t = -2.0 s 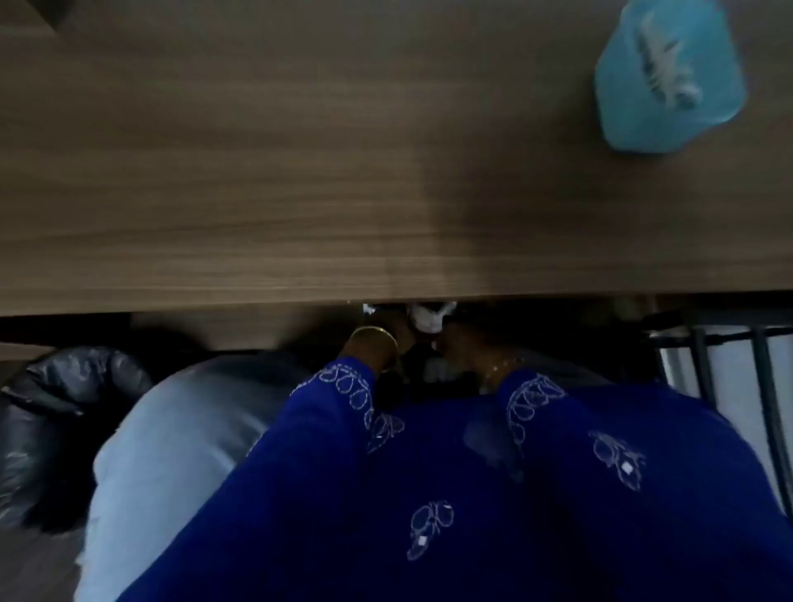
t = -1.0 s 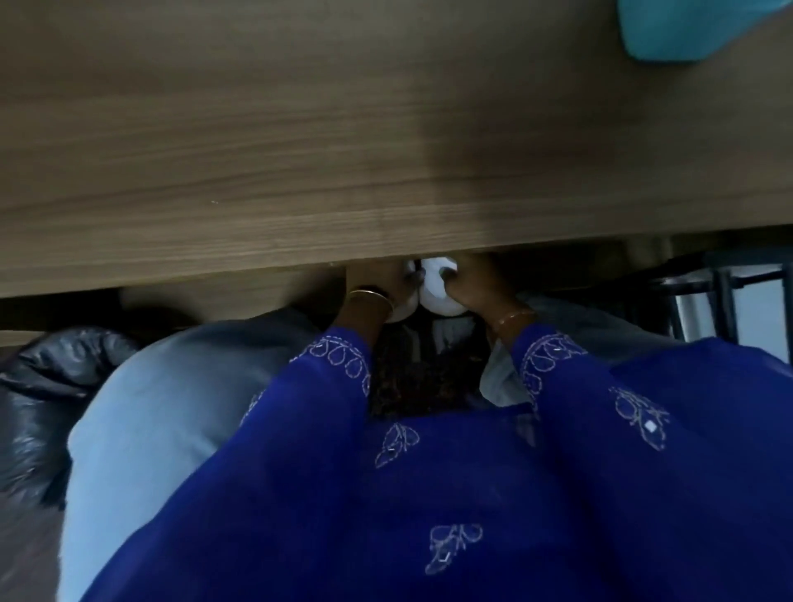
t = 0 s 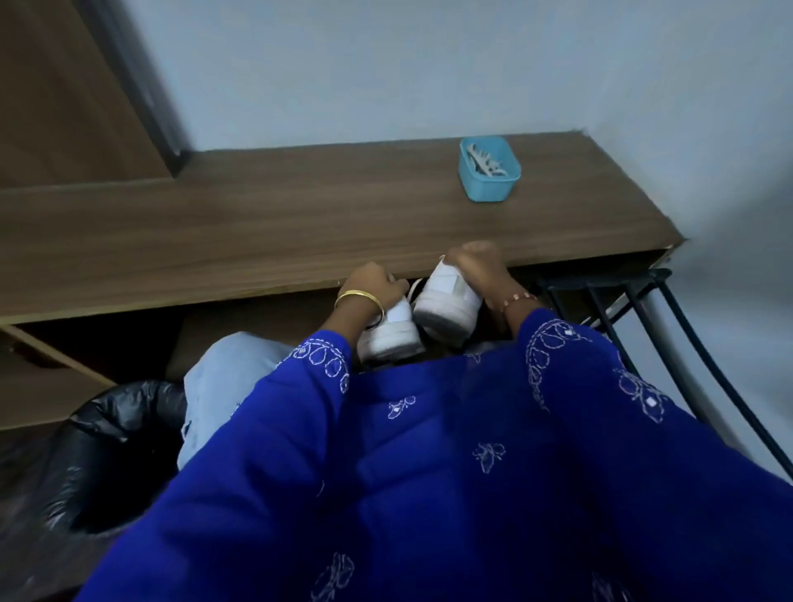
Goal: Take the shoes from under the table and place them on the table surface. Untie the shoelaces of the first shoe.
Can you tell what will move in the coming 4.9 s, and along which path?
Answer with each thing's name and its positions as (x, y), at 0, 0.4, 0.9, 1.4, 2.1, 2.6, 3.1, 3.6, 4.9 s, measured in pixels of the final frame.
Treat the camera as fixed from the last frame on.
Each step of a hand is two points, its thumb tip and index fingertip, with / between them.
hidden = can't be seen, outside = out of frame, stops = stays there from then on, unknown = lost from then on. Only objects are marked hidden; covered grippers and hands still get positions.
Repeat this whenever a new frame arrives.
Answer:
white sneaker: (389, 333) (370, 309) (324, 187) (322, 154) (337, 161) (339, 167) (338, 169) (345, 185) (348, 210)
white sneaker: (447, 304) (445, 276) (433, 138) (387, 129) (390, 167) (392, 166) (392, 174) (400, 188) (406, 186)
off-white shoelace: hidden hidden hidden hidden (329, 140) (331, 148) (332, 150) (338, 164) (341, 179)
left hand: (403, 285)/(390, 306) (388, 238)/(367, 257) (349, 64)/(320, 81) (336, 129)/(331, 117) (365, 191)/(361, 184) (366, 200)/(356, 195) (364, 193)/(352, 198) (383, 221)/(359, 227) (332, 192)/(334, 188)
right hand: (444, 262)/(462, 264) (435, 217)/(450, 218) (385, 12)/(441, 14) (382, 107)/(380, 89) (386, 198)/(387, 189) (387, 198)/(394, 181) (386, 190)/(376, 186) (397, 218)/(414, 207) (352, 178)/(349, 182)

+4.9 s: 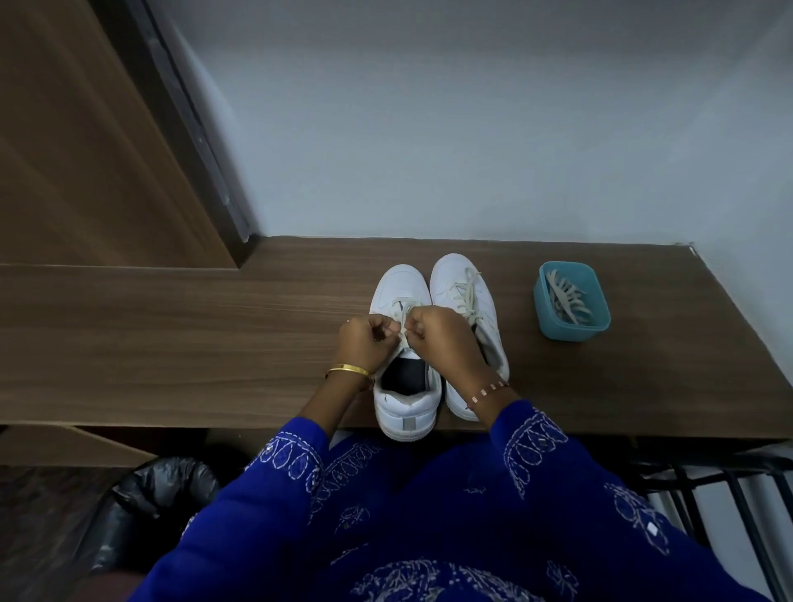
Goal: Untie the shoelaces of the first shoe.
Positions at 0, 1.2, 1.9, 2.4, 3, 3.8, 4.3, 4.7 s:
left hand: (390, 335)/(393, 328) (384, 337)/(391, 336) (396, 326)/(381, 343) (395, 316)/(385, 320) (389, 332)/(390, 329) (396, 329)/(398, 323) (400, 328)/(400, 325) (399, 345)/(391, 349)

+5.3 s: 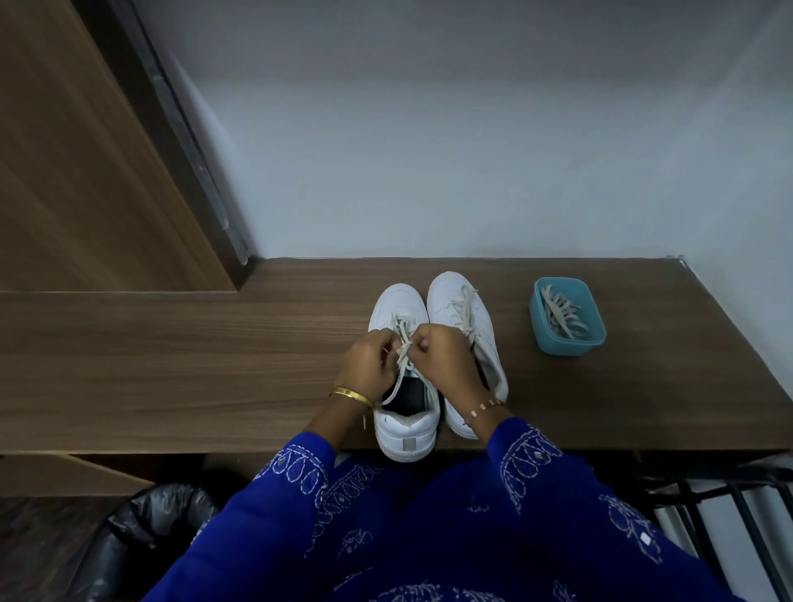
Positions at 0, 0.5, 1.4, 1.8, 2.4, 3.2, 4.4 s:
off-white shoelace: (404, 346) (405, 348) (397, 342) (393, 343) (399, 345) (397, 344) (378, 227)
left hand: (392, 349)/(394, 352) (406, 353)/(400, 356) (343, 282)/(352, 308) (363, 305)/(370, 321) (392, 347)/(391, 351) (381, 349)/(377, 355) (309, 252)/(316, 255)
right hand: (414, 343)/(412, 346) (417, 345)/(413, 345) (450, 263)/(443, 260) (422, 287)/(435, 253) (402, 350)/(405, 354) (416, 353)/(412, 353) (451, 190)/(440, 220)

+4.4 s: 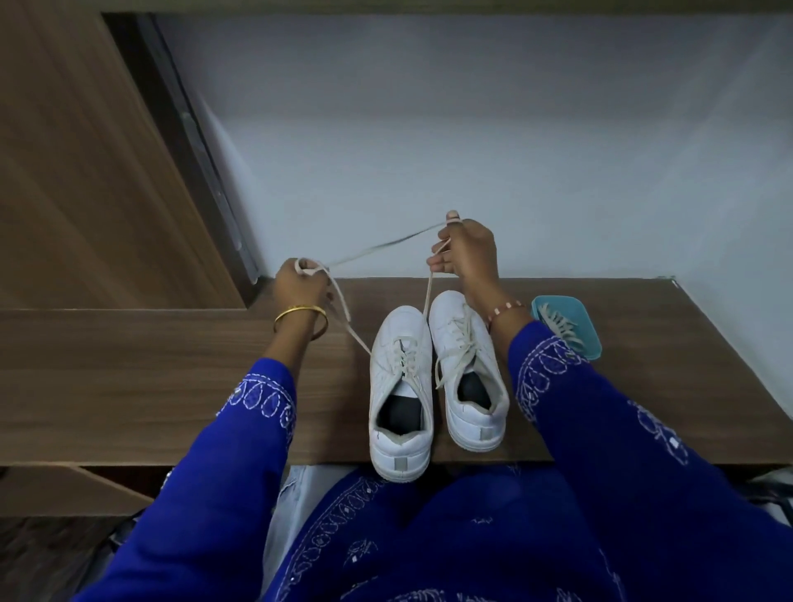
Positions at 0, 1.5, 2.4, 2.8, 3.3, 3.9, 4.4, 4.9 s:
white sneaker: (401, 391) (393, 375) (399, 380) stops
off-white shoelace: (384, 246) (391, 351) (395, 351) stops
left hand: (319, 269)/(326, 272) (368, 378)/(371, 360) (384, 354)/(387, 358) (383, 355)/(387, 357) (375, 365)/(375, 363) (370, 358)/(371, 360) (380, 355)/(384, 363) (383, 344)/(390, 348)
right hand: (451, 213)/(442, 239) (422, 372)/(417, 363) (411, 352)/(408, 358) (414, 350)/(408, 347) (431, 352)/(426, 348) (437, 345)/(424, 349) (419, 344)/(414, 353) (427, 360)/(409, 340)

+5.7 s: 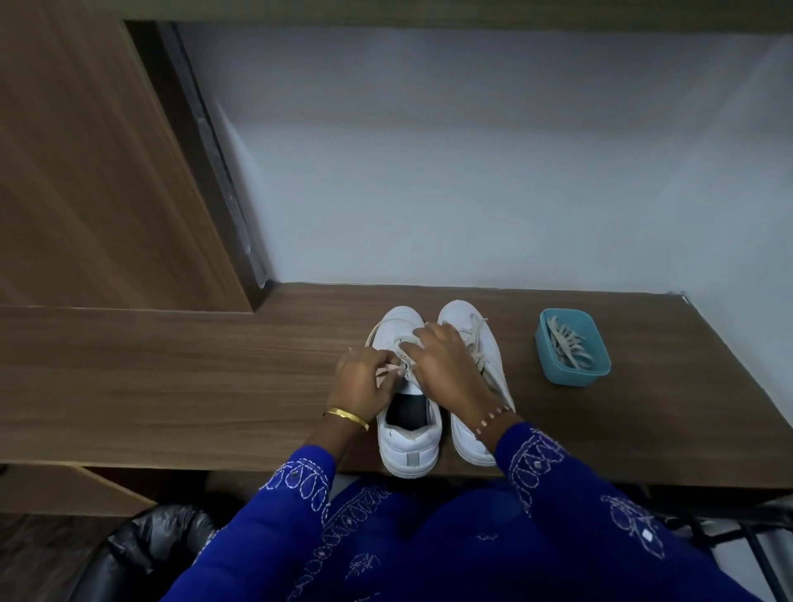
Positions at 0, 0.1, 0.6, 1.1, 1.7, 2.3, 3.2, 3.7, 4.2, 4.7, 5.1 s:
left hand: (400, 368)/(395, 369) (398, 375)/(392, 377) (395, 373)/(393, 375) (344, 356)/(354, 365) (365, 364)/(380, 357) (397, 384)/(390, 396) (326, 361)/(321, 354) (382, 360)/(380, 367) (376, 376)/(374, 351) (368, 362)/(369, 365) (334, 361)/(323, 349)
right hand: (427, 387)/(410, 357) (423, 383)/(404, 340) (430, 393)/(417, 382) (421, 346)/(419, 353) (433, 376)/(419, 364) (441, 337)/(433, 344) (430, 390)/(434, 394) stops

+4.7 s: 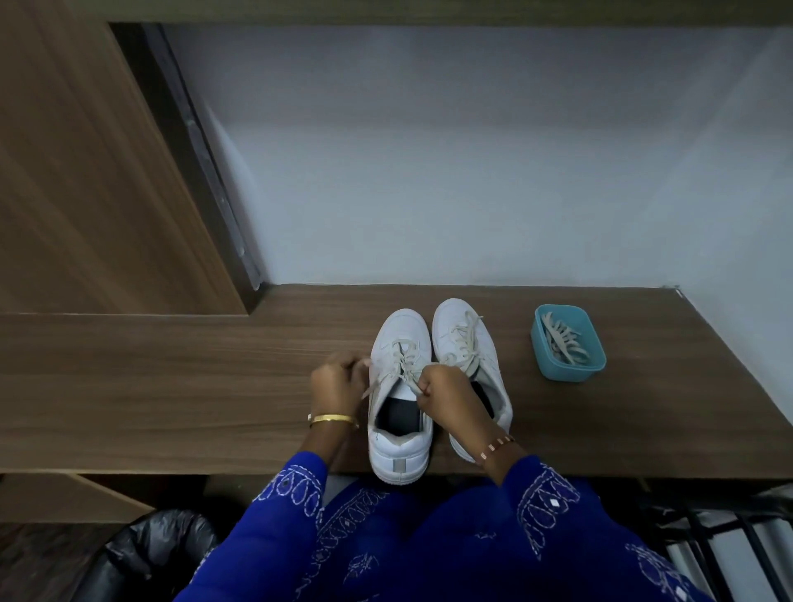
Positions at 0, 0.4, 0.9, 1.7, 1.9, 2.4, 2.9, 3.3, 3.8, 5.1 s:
white sneaker: (400, 395) (401, 395) (400, 395) (400, 396) (401, 397) (397, 418) stops
off-white shoelace: (396, 367) (387, 367) (395, 366) (397, 365) (398, 364) (394, 382) (403, 378) (407, 375) (388, 381) (399, 380)
left hand: (364, 363)/(365, 365) (329, 362)/(318, 350) (366, 365)/(371, 365) (388, 385)/(381, 365) (372, 380)/(373, 361) (383, 395)/(376, 388) (387, 378)/(391, 376) (379, 386)/(386, 386) (368, 376)/(375, 383) (356, 381)/(365, 386)
right hand: (426, 390)/(433, 395) (427, 390)/(434, 394) (429, 390)/(434, 395) (429, 387)/(423, 384) (434, 388)/(425, 386) (416, 394)/(429, 403) (418, 366)/(431, 376) (415, 289)/(424, 287) (410, 377)/(398, 373) (446, 356)/(438, 365)

